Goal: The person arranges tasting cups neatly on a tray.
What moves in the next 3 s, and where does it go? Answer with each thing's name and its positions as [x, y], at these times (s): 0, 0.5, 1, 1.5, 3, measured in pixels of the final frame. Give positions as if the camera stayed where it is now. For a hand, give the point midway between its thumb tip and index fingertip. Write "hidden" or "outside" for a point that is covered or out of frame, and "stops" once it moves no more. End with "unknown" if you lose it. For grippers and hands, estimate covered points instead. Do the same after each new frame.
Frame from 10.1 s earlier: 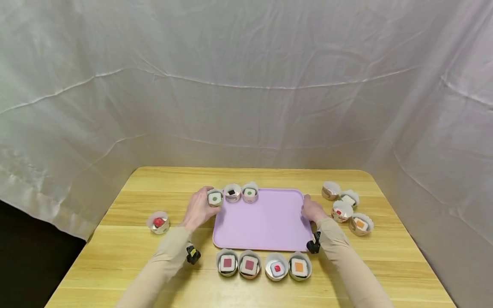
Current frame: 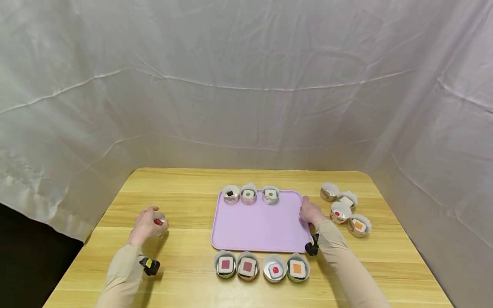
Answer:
clear tasting cup with red-topped sushi: [158, 223] [158, 223] [158, 223] [160, 220] [198, 211]
left hand: [164, 218] [162, 223] [162, 223] [163, 220] [206, 214]

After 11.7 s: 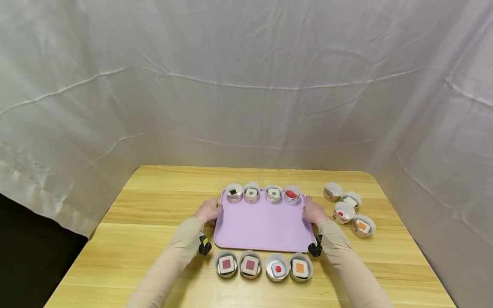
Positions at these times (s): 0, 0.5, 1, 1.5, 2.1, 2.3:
right hand: [308, 203] [308, 204] [307, 204] [307, 207] [309, 196] [312, 189]

